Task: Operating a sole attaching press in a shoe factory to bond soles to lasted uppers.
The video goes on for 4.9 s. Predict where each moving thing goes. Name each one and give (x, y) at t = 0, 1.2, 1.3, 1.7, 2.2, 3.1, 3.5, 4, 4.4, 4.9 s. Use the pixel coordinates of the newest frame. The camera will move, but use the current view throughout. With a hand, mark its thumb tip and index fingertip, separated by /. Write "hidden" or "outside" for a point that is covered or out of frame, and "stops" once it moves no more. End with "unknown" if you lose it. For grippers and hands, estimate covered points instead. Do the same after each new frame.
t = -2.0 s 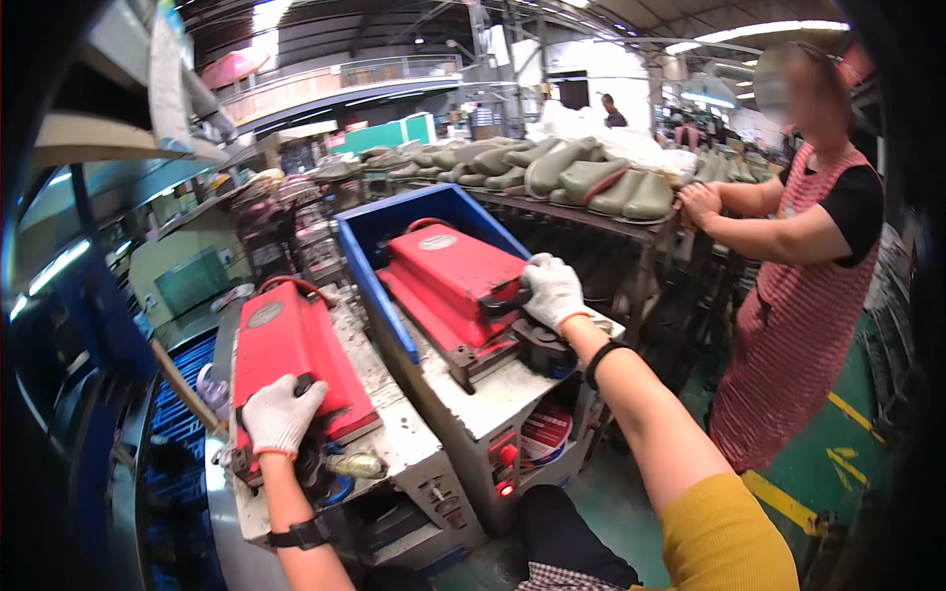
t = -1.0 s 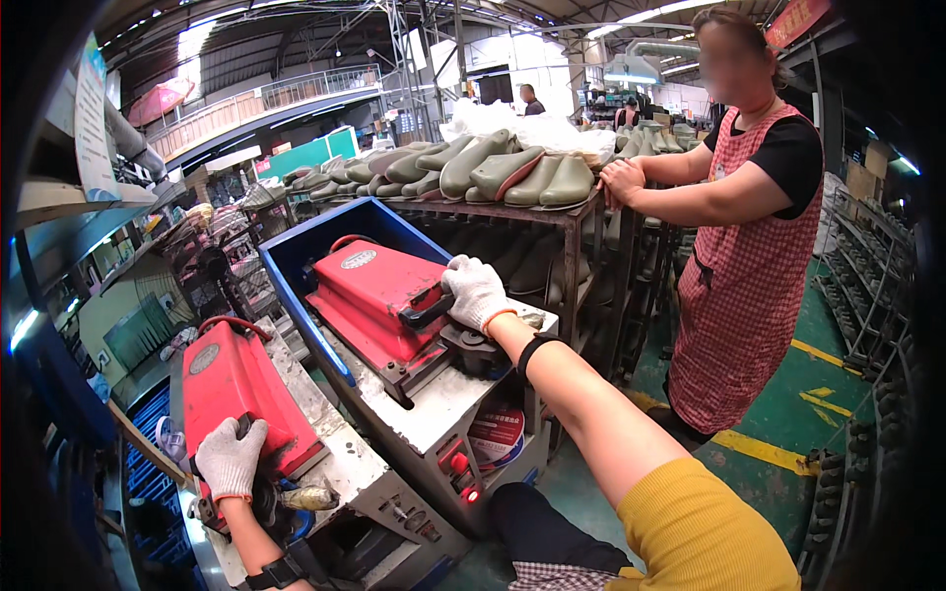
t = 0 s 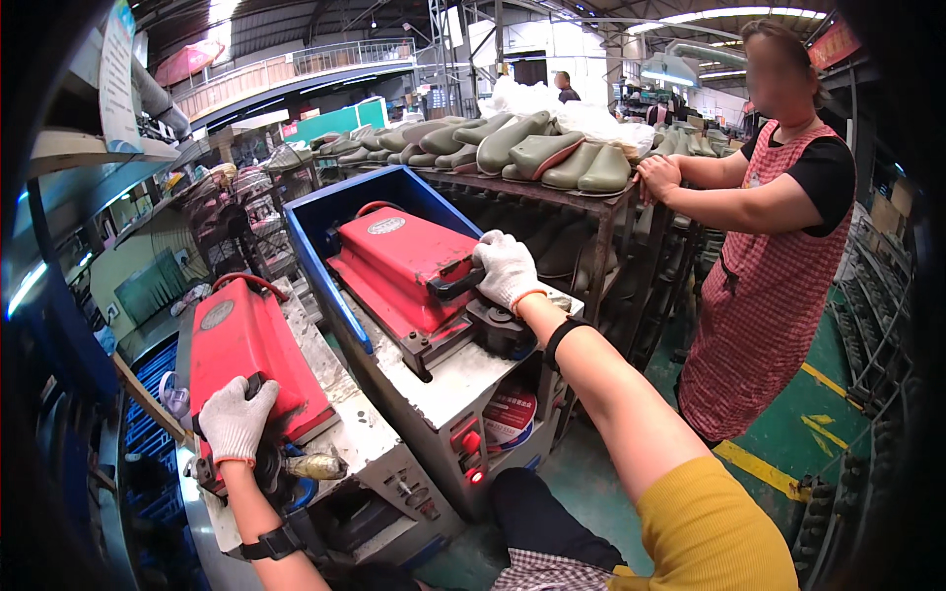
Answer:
red press lid with dark oval label: (247, 355) (247, 355) (247, 355) (247, 355) (246, 352) (240, 336) (199, 259) (225, 250) stops
cam latch with tape-wrapped lever: (300, 467) (300, 467) (300, 467) (300, 467) (291, 465) (261, 496) stops
black leather shoe on a green last: hidden hidden hidden hidden hidden hidden hidden (237, 391) (181, 558) (160, 551)
left hand: (272, 387)/(247, 400) (277, 386)/(252, 402) (278, 386)/(253, 400) (278, 388)/(253, 402) (266, 398)/(252, 406) (198, 316)/(188, 303) (176, 335)/(146, 286) (164, 454)/(179, 479) (177, 575)/(173, 546) (153, 559)/(158, 543)

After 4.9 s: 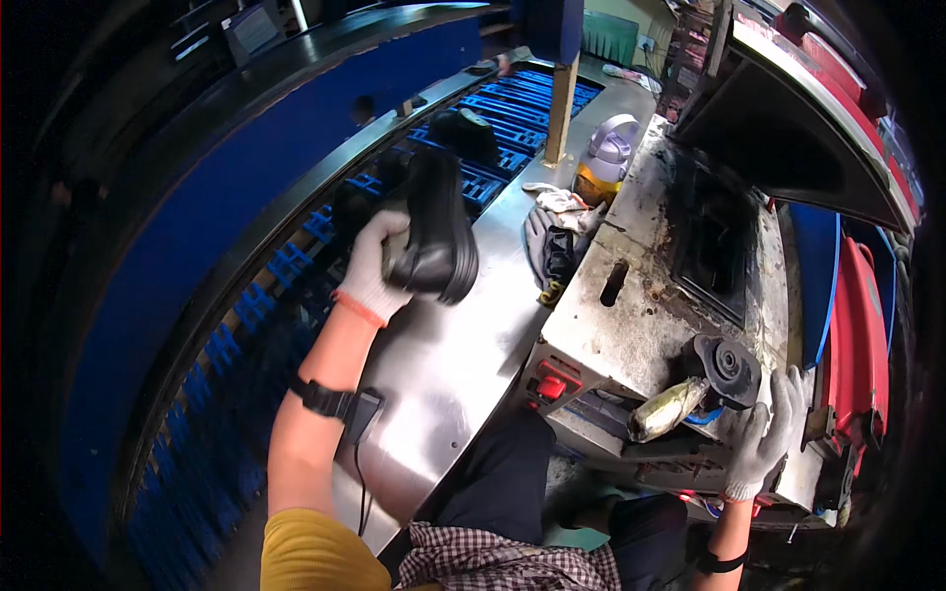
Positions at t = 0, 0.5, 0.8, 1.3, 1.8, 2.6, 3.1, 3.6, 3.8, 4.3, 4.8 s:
black leather shoe on a green last: (432, 225) (506, 157) (505, 165) (498, 129) (505, 126) stops
black leather shoe on a green last: (356, 208) (356, 208) (356, 208) (356, 208) (439, 154) (472, 130) stops
black leather shoe on a green last: (359, 217) (359, 217) (359, 217) (359, 217) (359, 217) (359, 217) (364, 217) (463, 94) (480, 105) hidden hidden
left hand: (403, 217)/(433, 212) (496, 144)/(508, 148) (494, 147)/(507, 151) (500, 165)/(493, 134) (429, 169)/(384, 171) (417, 200)/(382, 158) (361, 223)/(368, 214) (455, 91)/(442, 86) (495, 143)/(493, 127) (533, 217)/(555, 189) (641, 494)/(725, 436)
right hand: (762, 403)/(779, 373) (759, 436)/(774, 415) (759, 441)/(777, 416) (756, 439)/(778, 417) (756, 429)/(776, 402) (758, 431)/(776, 409) (760, 439)/(774, 416) (755, 437)/(773, 413) (753, 444)/(773, 422) (737, 415)/(754, 388) (846, 471)/(858, 461)

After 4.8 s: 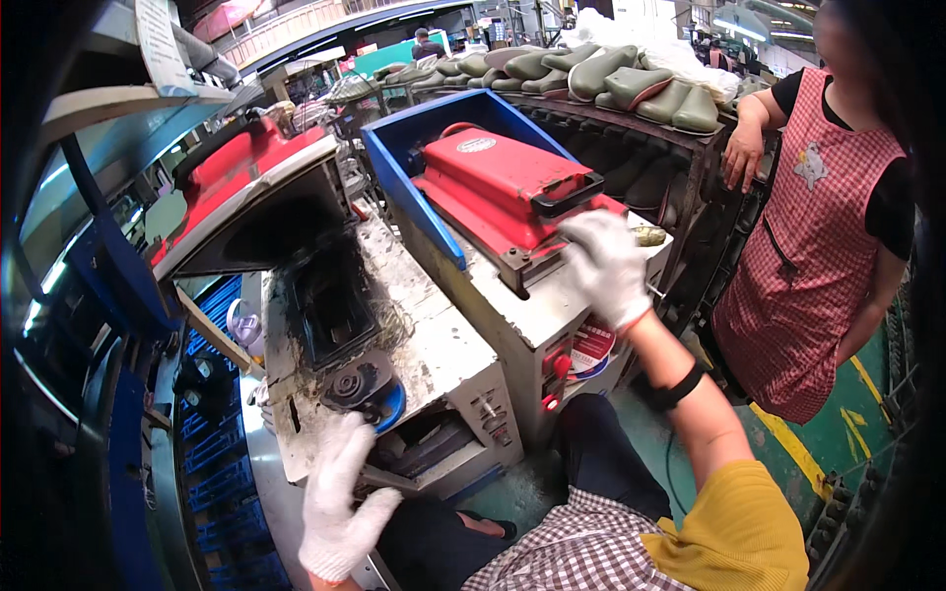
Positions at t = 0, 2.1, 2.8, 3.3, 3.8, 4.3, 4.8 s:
red press lid with dark oval label: (251, 199) (251, 199) (251, 199) (251, 199) (251, 199) (244, 211) (267, 232)
cam latch with tape-wrapped lever: (627, 239) (612, 259) stops
black leather shoe on a green last: hidden (249, 470) (200, 449) (185, 426) (186, 433) stops
left hand: (386, 498)/(365, 427) (265, 513)/(277, 462) (203, 441)/(196, 442) (203, 423)/(189, 417) (342, 488)/(341, 507) (352, 483)/(386, 498) (340, 485)/(318, 462)
right hand: (576, 247)/(571, 230) (379, 495)/(318, 428) (390, 395)/(385, 359) (392, 398)/(397, 363) (380, 385)/(358, 367) (258, 221)/(235, 194) (226, 196)/(228, 188)

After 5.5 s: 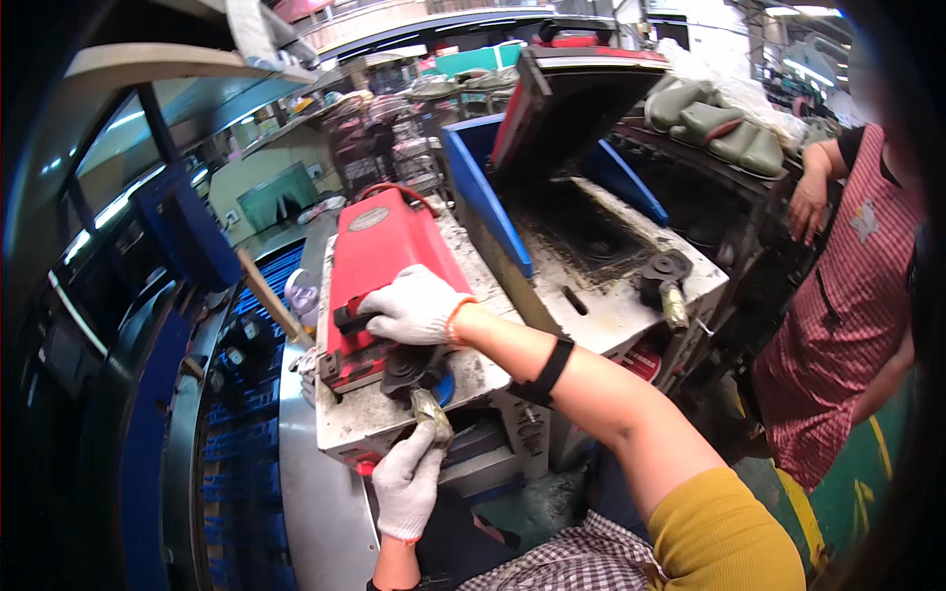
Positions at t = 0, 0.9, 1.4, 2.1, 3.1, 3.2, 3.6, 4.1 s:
cam latch with tape-wrapped lever: (421, 399) (441, 370) stops
left hand: (437, 449)/(430, 425) (522, 475)/(548, 424) (547, 479)/(561, 450) (535, 497)/(538, 462) (531, 488)/(538, 468) (525, 485)/(534, 470) (520, 478)/(533, 468) (520, 521)/(485, 465)
right hand: (375, 325)/(368, 313) (556, 431)/(532, 427) (565, 432)/(551, 439) (542, 443)/(526, 451) (543, 446)/(528, 454) (541, 450)/(526, 456) (525, 467)/(516, 467) (535, 460)/(533, 465)

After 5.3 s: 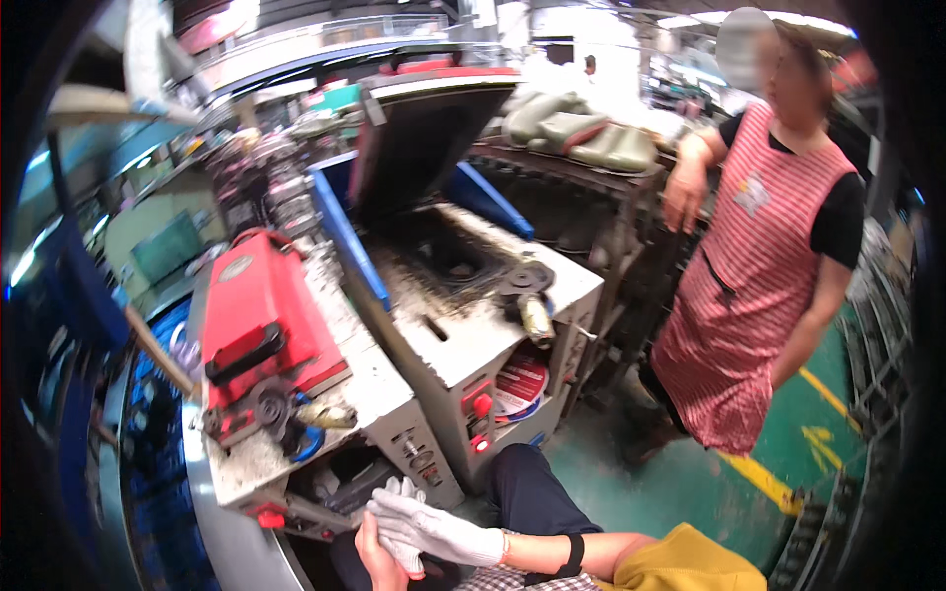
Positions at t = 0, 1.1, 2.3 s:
left hand: (363, 513)/(388, 488) (369, 504)/(391, 498) (243, 543)/(268, 546)
right hand: (420, 519)/(377, 499) (406, 517)/(382, 504) outside/(349, 580)

